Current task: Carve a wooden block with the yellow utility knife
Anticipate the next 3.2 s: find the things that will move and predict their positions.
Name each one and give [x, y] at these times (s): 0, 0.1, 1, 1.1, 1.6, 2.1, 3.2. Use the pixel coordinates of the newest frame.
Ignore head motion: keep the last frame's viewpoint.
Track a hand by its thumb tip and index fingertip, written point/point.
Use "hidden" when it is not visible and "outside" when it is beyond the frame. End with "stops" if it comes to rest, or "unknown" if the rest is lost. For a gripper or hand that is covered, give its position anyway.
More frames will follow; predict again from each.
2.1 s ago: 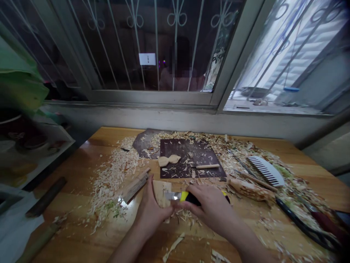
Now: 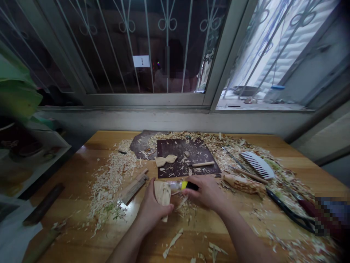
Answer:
pale wooden block: [163, 197] [164, 200] [162, 199] [164, 201] [165, 202] [165, 202] [162, 204]
yellow and black utility knife: [188, 185] [204, 171] [182, 194] [185, 189] [186, 188] [185, 192] [176, 200]
left hand: [170, 205]/[154, 178] [170, 208]/[155, 179] [174, 204]/[155, 179] [176, 206]/[158, 180] [176, 206]/[160, 181] [176, 206]/[162, 182] [159, 186]/[171, 183]
right hand: [187, 186]/[190, 182] [196, 176]/[198, 174] [178, 201]/[182, 193] [180, 197]/[183, 190] [181, 195]/[185, 189] [181, 199]/[184, 194] [171, 205]/[175, 200]

